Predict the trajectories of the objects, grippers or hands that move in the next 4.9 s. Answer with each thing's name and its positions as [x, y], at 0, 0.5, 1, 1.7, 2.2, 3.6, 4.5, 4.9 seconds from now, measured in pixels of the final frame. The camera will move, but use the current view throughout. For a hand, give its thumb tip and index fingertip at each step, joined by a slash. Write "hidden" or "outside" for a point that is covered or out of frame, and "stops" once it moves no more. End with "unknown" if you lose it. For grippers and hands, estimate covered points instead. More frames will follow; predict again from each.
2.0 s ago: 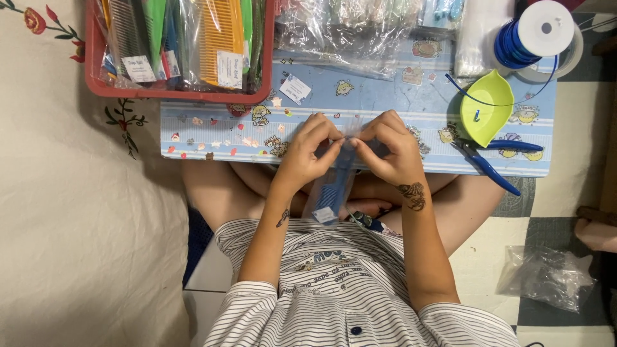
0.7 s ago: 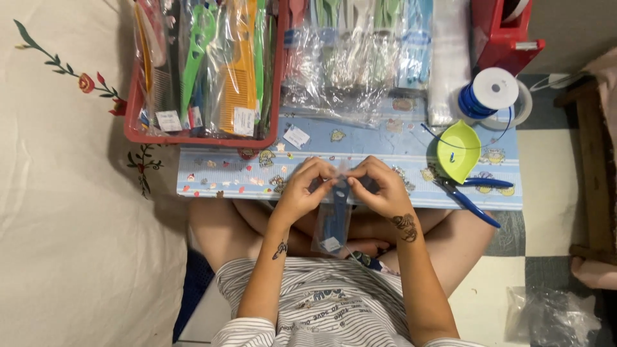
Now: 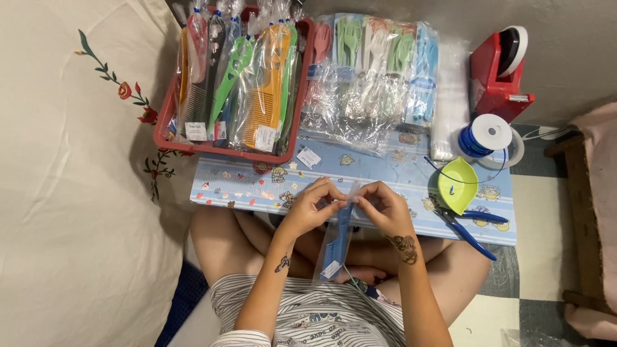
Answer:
blue comb in clear plastic bag: [338, 239] [321, 236] [324, 237] [317, 239] [311, 239] [317, 247] stops
blue-handled wire cutters: [460, 221] [460, 221] [460, 221] [460, 221] [460, 221] [460, 221] [458, 224] [475, 266]
right hand: [358, 201]/[359, 197] [353, 209]/[357, 204] [352, 205]/[355, 202] [349, 208]/[354, 205] [349, 205]/[349, 198] [382, 226]/[385, 206] [454, 247]/[482, 213] [455, 278]/[470, 238]

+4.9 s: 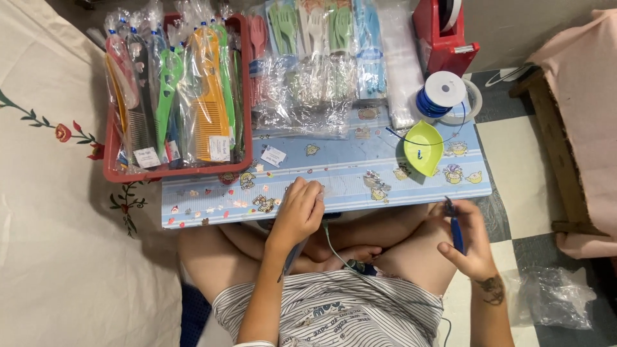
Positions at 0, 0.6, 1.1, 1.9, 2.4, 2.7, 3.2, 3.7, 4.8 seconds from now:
blue comb in clear plastic bag: [297, 250] [300, 244] [298, 246] [298, 245] [298, 246] [298, 246] [315, 221] [344, 218] [338, 219]
blue-handled wire cutters: [455, 227] [403, 173] [407, 168] [408, 163] [410, 163] [412, 164] [405, 183] [391, 194] [387, 195]
blue twist tie: [393, 132] [393, 132] [393, 132] [393, 132] [393, 132] [401, 129] [385, 148] [376, 168] [377, 165]
left hand: [319, 198]/[322, 196] [321, 193]/[321, 197] [322, 195]/[322, 198] [322, 194]/[322, 198] [322, 196]/[322, 198] [323, 196]/[322, 198] [328, 175]/[337, 183] [361, 168]/[366, 177] [360, 167]/[368, 175]
right hand: [440, 244]/[447, 200] [427, 170]/[375, 177] [425, 158]/[383, 172] [425, 152]/[385, 169] [423, 153]/[389, 171] [420, 159]/[392, 173] [407, 201]/[395, 190] [398, 214]/[388, 193] [388, 218]/[375, 201]

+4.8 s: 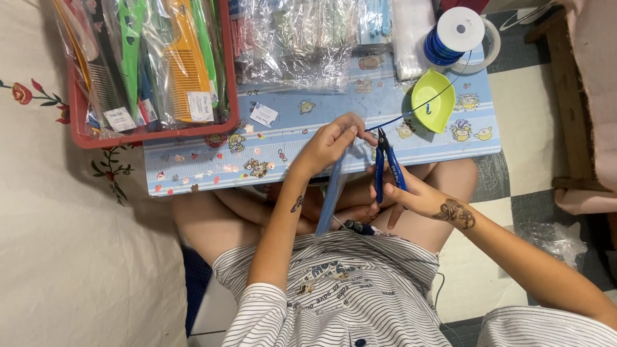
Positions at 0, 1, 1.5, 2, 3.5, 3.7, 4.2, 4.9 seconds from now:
right hand: [387, 184]/[373, 167] [380, 189]/[369, 169] [378, 189]/[365, 171] [381, 175]/[364, 178] [385, 177]/[358, 184] [384, 175]/[360, 184] [384, 175]/[360, 184] [380, 175]/[366, 188]

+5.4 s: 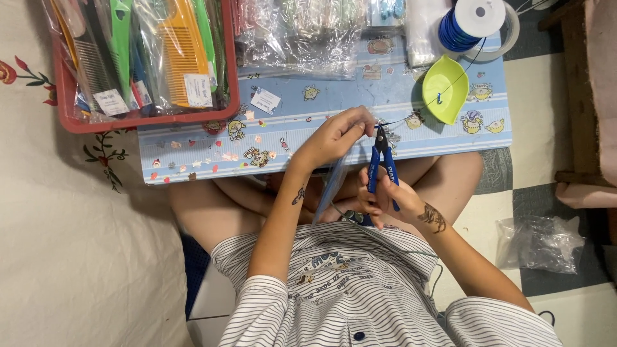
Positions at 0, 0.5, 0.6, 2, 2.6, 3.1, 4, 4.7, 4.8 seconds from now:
right hand: [389, 173]/[364, 180] [391, 175]/[359, 178] [390, 175]/[358, 177] [376, 179]/[356, 162] [378, 172]/[367, 162] [373, 169]/[365, 168] [368, 166]/[364, 164] [382, 166]/[358, 163] [383, 166]/[356, 162]

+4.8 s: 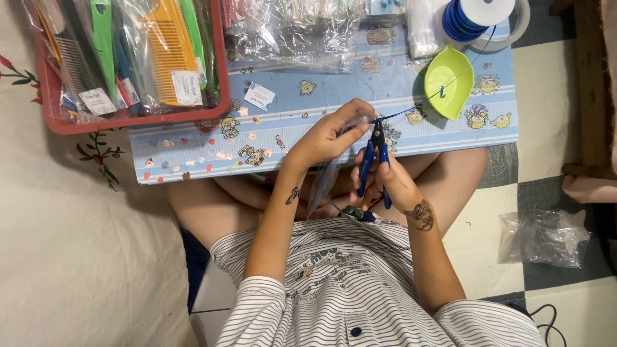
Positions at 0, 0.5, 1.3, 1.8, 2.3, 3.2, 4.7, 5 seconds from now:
right hand: [385, 161]/[358, 156] [385, 162]/[356, 158] [386, 159]/[356, 164] [387, 159]/[358, 167] [390, 160]/[352, 170] [398, 152]/[373, 174] [380, 161]/[350, 171] [379, 160]/[350, 176]

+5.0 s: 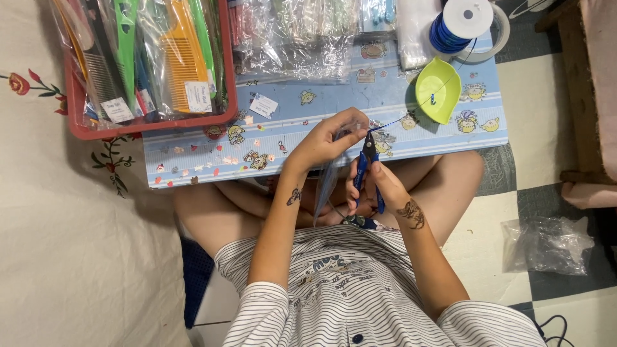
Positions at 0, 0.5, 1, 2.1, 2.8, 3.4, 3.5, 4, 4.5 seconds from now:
blue-handled wire cutters: [368, 162] [369, 164] [371, 166] [441, 149] [469, 139] [466, 140] [465, 142] [472, 138] [472, 138]
blue twist tie: [375, 128] [374, 129] [374, 130] [359, 128] [361, 131] stops
left hand: [364, 134]/[370, 126] [364, 135]/[369, 127] [363, 135]/[370, 128] [354, 130]/[356, 126] [356, 134]/[358, 129] [357, 132]/[359, 128] [357, 132]/[359, 127] [355, 128]/[362, 125] [352, 125]/[357, 121]
right hand: [375, 160]/[348, 176] [386, 158]/[360, 179] [390, 157]/[363, 180] [441, 166]/[446, 131] [467, 161]/[473, 119] [464, 162]/[468, 122] [466, 162]/[472, 121] [370, 137]/[368, 116] [378, 129]/[378, 119]

